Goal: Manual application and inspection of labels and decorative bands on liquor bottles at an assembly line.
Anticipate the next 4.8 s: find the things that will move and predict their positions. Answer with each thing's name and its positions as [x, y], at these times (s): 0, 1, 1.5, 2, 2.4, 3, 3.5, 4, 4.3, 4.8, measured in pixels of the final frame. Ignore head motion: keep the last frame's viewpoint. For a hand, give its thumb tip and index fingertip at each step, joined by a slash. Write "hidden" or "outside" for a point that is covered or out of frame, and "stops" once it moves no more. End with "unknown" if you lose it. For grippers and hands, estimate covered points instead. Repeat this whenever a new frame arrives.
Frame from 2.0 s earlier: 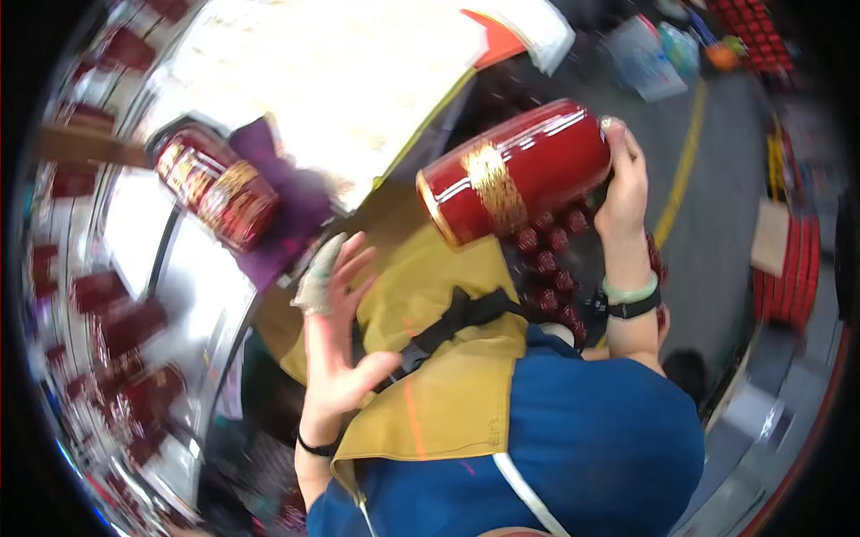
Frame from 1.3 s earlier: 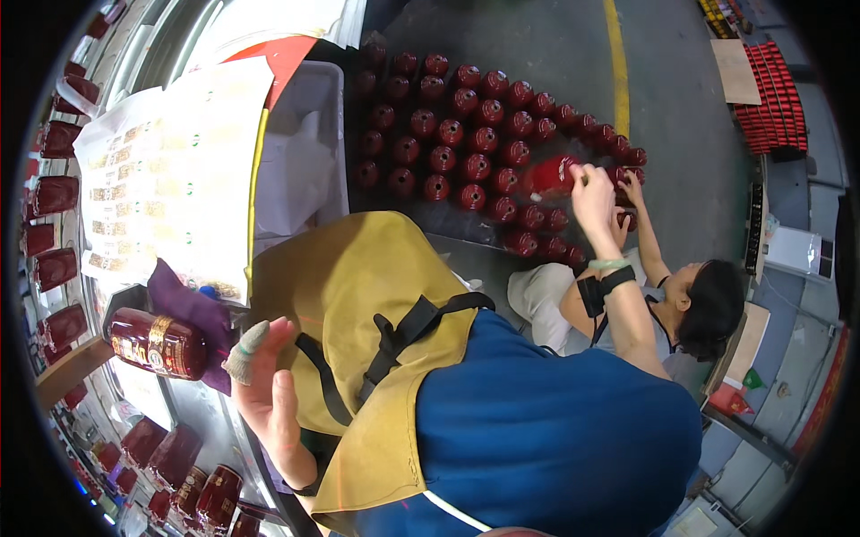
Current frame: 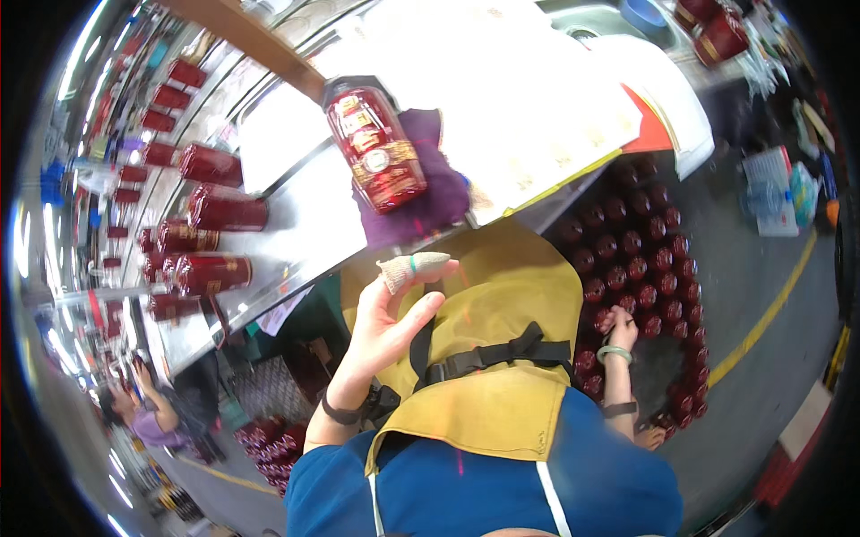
dark green squeegee: hidden [391, 198] [397, 218] [373, 219] [372, 220] [370, 198] [391, 125] [397, 230] [405, 226] [448, 156]
left hand: [438, 301]/[442, 263] [417, 208]/[360, 169] [419, 208]/[360, 170] [427, 201]/[369, 169] [435, 216]/[360, 175] [425, 217]/[361, 173] [418, 214]/[356, 167] [415, 218]/[374, 167] [412, 214]/[378, 166] [411, 214]/[358, 168]
right hand: [620, 309]/[614, 308] [427, 200]/[400, 194] [438, 211]/[408, 206] [420, 205]/[387, 194] [411, 207]/[381, 205] [409, 168]/[387, 165] [406, 145]/[391, 145] [430, 194]/[408, 198] [434, 199]/[419, 193] [459, 165]/[450, 143]

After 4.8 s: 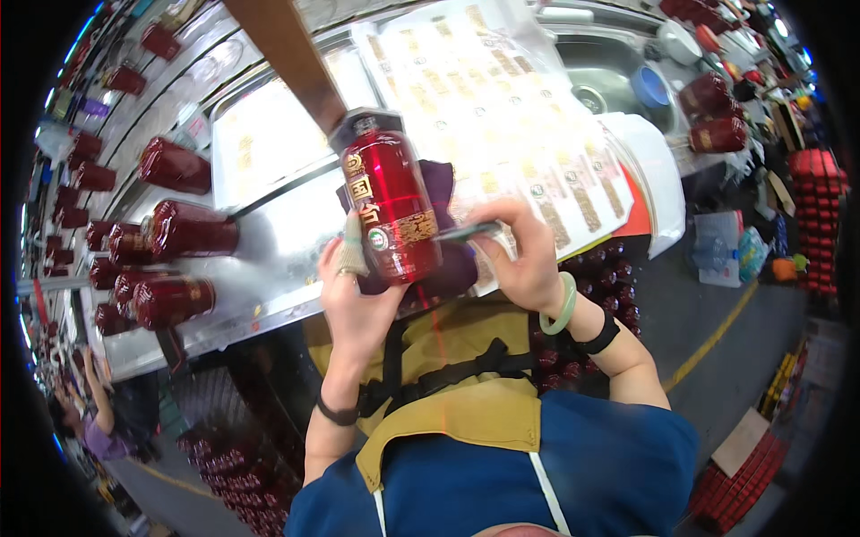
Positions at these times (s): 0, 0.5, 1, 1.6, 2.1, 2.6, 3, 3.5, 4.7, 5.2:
dark green squeegee: [466, 232] hidden hidden hidden hidden [660, 109] [634, 193] [529, 247] [480, 273] [479, 268]
thin gold decal strip: hidden hidden hidden hidden hidden hidden [582, 164] [474, 239] [420, 280] [418, 275]
left hand: [407, 272]/[358, 216] [416, 273]/[353, 215] [415, 268]/[352, 217] [408, 269]/[353, 217] [403, 272]/[353, 222] [405, 268]/[353, 219] [409, 274]/[356, 224] [420, 270]/[361, 217] [399, 278]/[362, 234] [397, 275]/[362, 233]
right hand: [474, 242]/[473, 222] [626, 139]/[638, 148] [631, 152]/[645, 156] [642, 172]/[648, 171] [601, 96]/[602, 94] [641, 103]/[645, 102] [602, 185]/[602, 180] [488, 248]/[492, 244] [438, 275]/[452, 272] [436, 269]/[450, 266]

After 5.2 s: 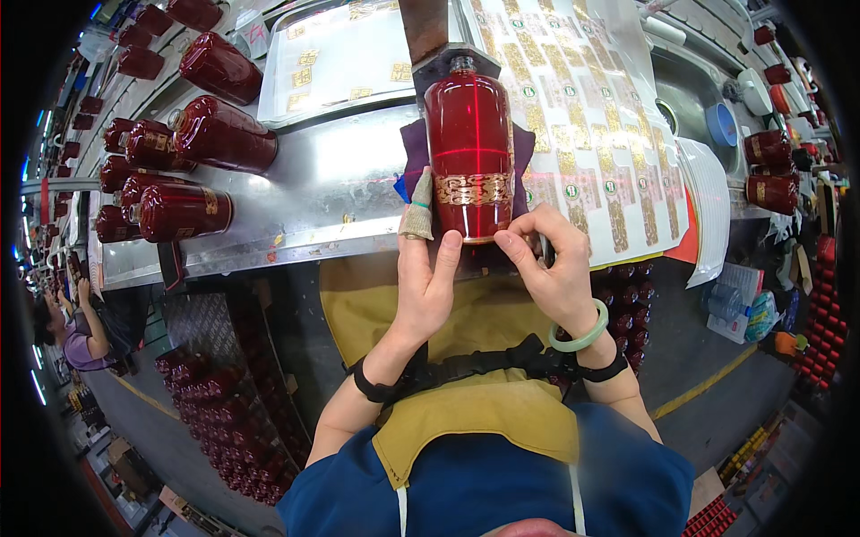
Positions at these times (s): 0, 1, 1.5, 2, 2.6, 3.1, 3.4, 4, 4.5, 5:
dark green squeegee: [544, 248] [543, 251] [543, 248] [543, 247] [549, 246] [569, 242] [572, 238] [567, 245] stops
thin gold decal strip: [478, 239] [479, 240] [477, 240] [485, 239] [483, 238] [492, 238] [497, 236] [491, 239] [498, 235] [488, 239]
left hand: [455, 233]/[426, 178] [457, 236]/[426, 185] [446, 235]/[423, 183] [455, 255]/[471, 237] [460, 236]/[455, 240] [455, 237]/[449, 247] [456, 238]/[464, 233] [456, 234]/[452, 234] [467, 239]/[475, 228] [456, 236]/[453, 228]
right hand: [499, 238]/[513, 238] [498, 239]/[512, 241] [497, 238]/[517, 240] [498, 238]/[517, 239] [507, 237]/[522, 233] [524, 242]/[537, 238] [531, 237]/[543, 235] [524, 242]/[536, 237] stops

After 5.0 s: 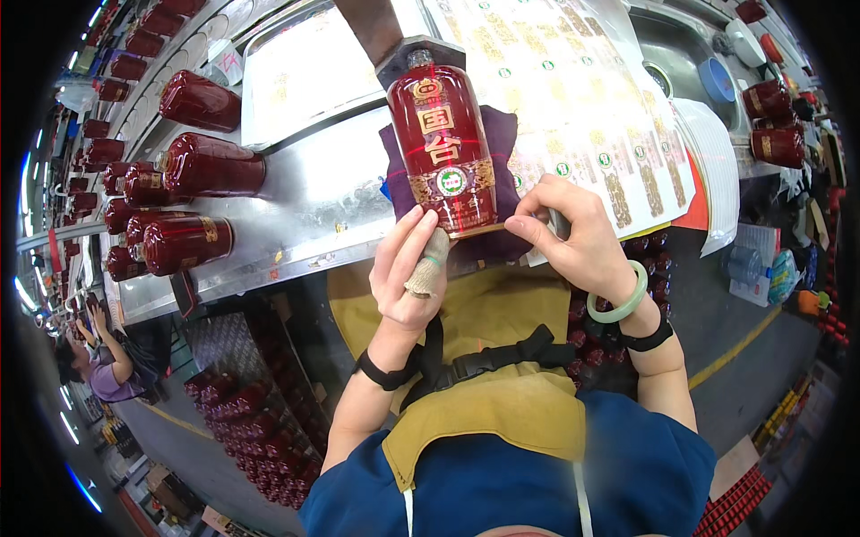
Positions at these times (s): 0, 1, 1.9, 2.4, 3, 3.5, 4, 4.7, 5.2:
dark green squeegee: [558, 224] [556, 224] [548, 222] [546, 223] [547, 227] [544, 223] [546, 220] [540, 221] [536, 224]
right hand: [510, 226]/[523, 220] [507, 226]/[526, 222] [501, 223]/[519, 219] [501, 224]/[517, 220] [499, 229]/[516, 225] [499, 222]/[515, 221] [500, 220]/[517, 218] [495, 222]/[512, 220] [488, 226]/[507, 224]

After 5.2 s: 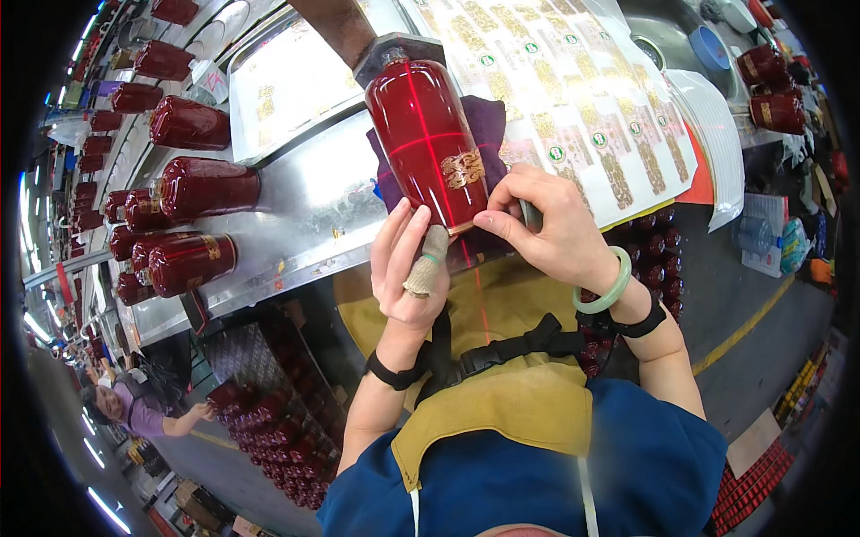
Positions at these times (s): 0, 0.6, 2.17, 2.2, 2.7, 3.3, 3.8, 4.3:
red liquor bottle with gold band: [425, 141] [427, 142] [412, 141] [416, 143] [437, 156] [434, 154] [432, 153] [428, 150]
thin gold decal strip: [461, 228] [475, 222] [433, 194] [438, 197] [461, 214] hidden hidden hidden
left hand: [441, 229]/[430, 218] [449, 225]/[446, 217] [445, 222]/[425, 191] [448, 224]/[428, 195] [481, 231]/[476, 200] [476, 229]/[482, 206] stops
right hand: [482, 221]/[501, 216] [496, 211]/[512, 207] [599, 389]/[596, 394] [597, 391]/[593, 396] [590, 406]/[585, 411] [579, 412]/[570, 416] stops

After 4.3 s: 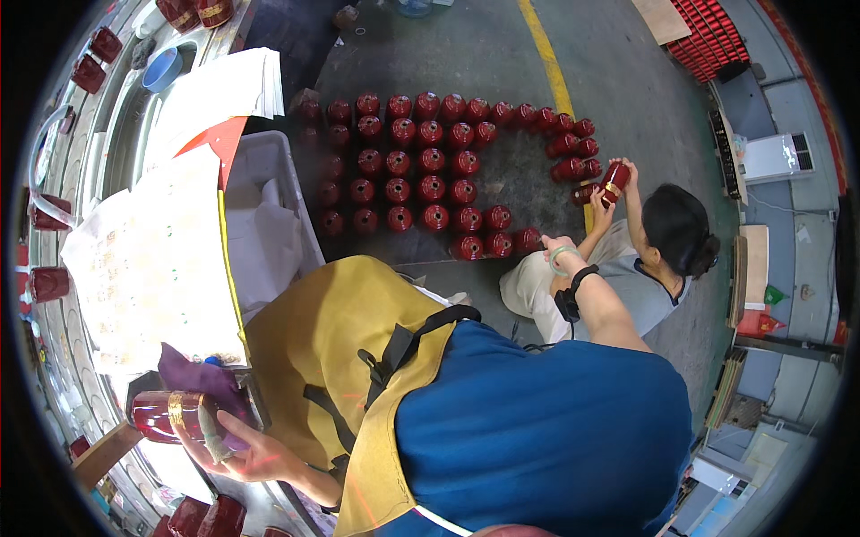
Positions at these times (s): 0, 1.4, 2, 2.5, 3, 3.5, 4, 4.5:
dark green squeegee: hidden hidden [270, 250] [226, 395] [231, 391] [229, 388] stops
thin gold decal strip: hidden [204, 408] [219, 411] [225, 416] [221, 411] stops
left hand: [214, 411]/[197, 409] [216, 425]/[202, 421] [249, 425]/[209, 454] [230, 407]/[189, 428] [229, 404]/[182, 422] [233, 406]/[188, 418] [227, 407]/[196, 412] [231, 411]/[200, 418]
right hand: [544, 237]/[547, 247] [524, 230]/[526, 241] [265, 244]/[253, 238] [214, 396]/[208, 388] [217, 388]/[211, 381] [215, 385]/[210, 377] stops

